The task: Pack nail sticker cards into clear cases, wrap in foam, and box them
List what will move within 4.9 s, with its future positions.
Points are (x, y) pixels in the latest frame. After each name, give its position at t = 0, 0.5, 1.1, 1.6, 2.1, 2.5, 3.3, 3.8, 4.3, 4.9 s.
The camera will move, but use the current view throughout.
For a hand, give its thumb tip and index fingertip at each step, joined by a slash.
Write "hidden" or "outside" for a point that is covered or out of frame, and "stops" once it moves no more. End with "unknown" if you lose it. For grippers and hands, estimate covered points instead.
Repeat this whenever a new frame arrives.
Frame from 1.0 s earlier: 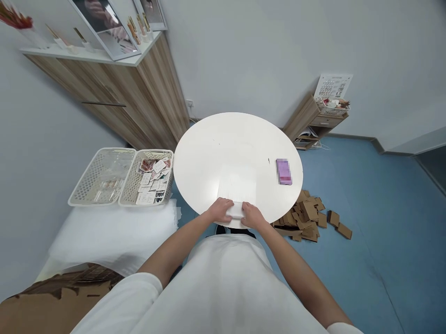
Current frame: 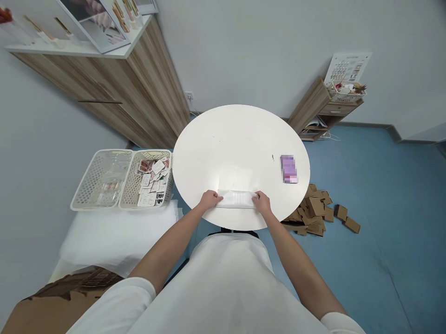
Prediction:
white foam-wrapped case: (237, 199) (243, 199) (242, 200) (236, 198) (233, 198) (238, 198) (243, 191) (243, 198) (241, 189) (240, 186)
left hand: (223, 199)/(217, 202) (234, 208)/(238, 199) (234, 208)/(241, 200) (233, 209)/(239, 199) (227, 198)/(220, 192) (235, 201)/(234, 201) (241, 204)/(245, 197) (240, 196)/(242, 194) (239, 194)/(238, 193) (237, 191)/(232, 191)
right hand: (255, 199)/(253, 197) (255, 204)/(262, 193) (253, 202)/(254, 202) (245, 200)/(242, 197) (244, 203)/(243, 197) (243, 203)/(242, 197) (248, 203)/(244, 197) (249, 212)/(242, 199) unknown

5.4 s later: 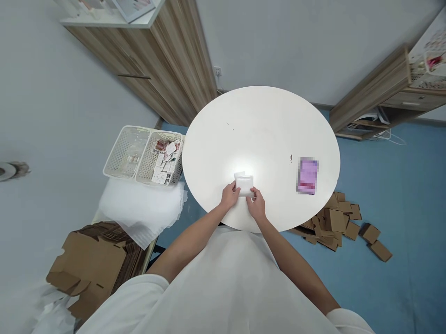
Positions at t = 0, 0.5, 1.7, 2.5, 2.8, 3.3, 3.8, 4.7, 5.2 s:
white foam-wrapped case: (244, 185) (217, 172) (193, 152) stops
brown cardboard mailer box: (87, 269) (87, 269) (87, 269) (87, 269) (87, 269) (87, 269) (88, 269) (84, 271) (60, 282)
left hand: (239, 189)/(239, 184) (211, 176)/(210, 170) (193, 171)/(187, 157) (191, 206)/(195, 198) (173, 218)/(175, 208) (117, 270)/(113, 265) (123, 282)/(117, 274) (102, 287)/(113, 278) (101, 295)/(106, 285)
right hand: (249, 198)/(251, 189) (216, 188)/(224, 174) (195, 169)/(208, 157) (207, 187)/(211, 176) (187, 199)/(188, 193) (113, 243)/(110, 238) (116, 239)/(117, 237) (124, 276)/(124, 269) (95, 254)/(101, 239)

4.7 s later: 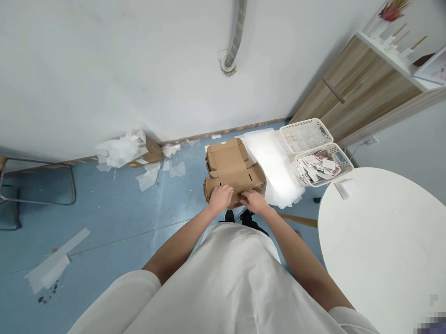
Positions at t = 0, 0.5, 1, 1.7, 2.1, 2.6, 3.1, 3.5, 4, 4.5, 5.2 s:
brown cardboard mailer box: (233, 172) (235, 168) (282, 170) (391, 264) (383, 268) (384, 264) (379, 257) (380, 258) (372, 251) (371, 254) (357, 254)
left hand: (233, 193)/(234, 194) (240, 201)/(242, 198) (258, 193)/(243, 176) (342, 239)/(335, 239) (348, 243)/(340, 241) (348, 234)/(345, 233) (348, 232)/(343, 222) (343, 259)/(357, 256) (348, 247)/(363, 248) (346, 248)/(373, 247) (324, 252)/(351, 240)
right hand: (242, 202)/(241, 197) (267, 179)/(268, 172) (313, 195)/(312, 196) (408, 308)/(411, 312) (396, 314)/(397, 312) (396, 316)/(388, 310) (382, 309)/(382, 307) (413, 295)/(411, 295) (400, 277)/(391, 272) (397, 281)/(383, 278) (334, 274)/(363, 267)

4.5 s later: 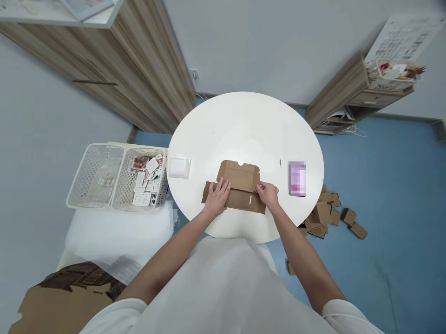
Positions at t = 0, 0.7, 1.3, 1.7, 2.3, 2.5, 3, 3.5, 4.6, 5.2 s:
brown cardboard mailer box: (238, 188) (231, 203) (228, 202) (229, 202) (229, 206) (229, 206) (228, 208) (228, 205) (247, 202) (250, 194)
left hand: (226, 206)/(232, 184) (218, 231)/(217, 203) (204, 212)/(204, 204) (206, 213)/(205, 204) (213, 216)/(211, 206) (209, 215)/(210, 209) (215, 222)/(209, 202) (219, 231)/(215, 200) (241, 228)/(234, 198) (240, 220)/(232, 201)
right hand: (259, 186)/(257, 190) (239, 230)/(242, 204) (237, 229)/(239, 202) (236, 231)/(242, 201) (231, 239)/(236, 205) unknown

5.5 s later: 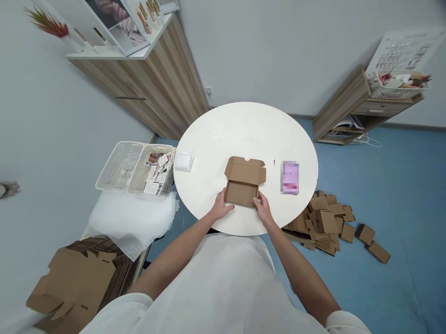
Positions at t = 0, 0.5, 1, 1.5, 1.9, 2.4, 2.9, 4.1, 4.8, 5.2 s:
white foam-wrapped case: (183, 161) (183, 161) (183, 161) (187, 165) (194, 175) (233, 185) (242, 193) (238, 197) (238, 197) hidden
brown cardboard mailer box: (243, 183) (243, 181) (243, 181) (243, 181) (243, 181) (243, 181) (243, 181) (241, 182) (240, 196) (240, 201)
left hand: (232, 207)/(224, 188) (223, 206)/(216, 188) (185, 173)/(177, 165) (185, 173)/(184, 166) (189, 178)/(189, 176) (226, 189)/(226, 181) (233, 197)/(237, 187) (214, 172)/(229, 176) (212, 184)/(226, 184) (227, 201)/(227, 192)
right hand: (255, 199)/(258, 191) (253, 198)/(268, 188) (197, 178)/(204, 172) (189, 170)/(198, 165) (199, 176)/(203, 174) (241, 192)/(245, 185) (248, 202)/(247, 193) (272, 176)/(258, 175) (272, 191)/(258, 189) (259, 207)/(255, 199)

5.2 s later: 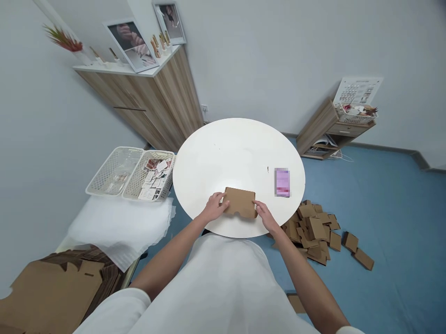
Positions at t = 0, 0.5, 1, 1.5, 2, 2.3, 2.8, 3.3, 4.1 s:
brown cardboard mailer box: (240, 202) (238, 203) (234, 202) (230, 197) (228, 194) (227, 195) (225, 196) (225, 196) (230, 201)
left hand: (228, 202)/(227, 194) (226, 208)/(224, 199) (221, 217)/(221, 198) (216, 194)/(217, 186) (214, 193)/(217, 185) (213, 191)/(216, 188) (209, 189)/(212, 188) (210, 193)/(213, 190) (216, 208)/(217, 201)
right hand: (258, 206)/(253, 201) (251, 209)/(254, 201) (245, 214)/(251, 204) (247, 197)/(247, 191) (245, 193)/(243, 191) (243, 196)/(243, 192) (243, 195)/(244, 192) (239, 199)/(240, 193) (241, 211)/(245, 203)

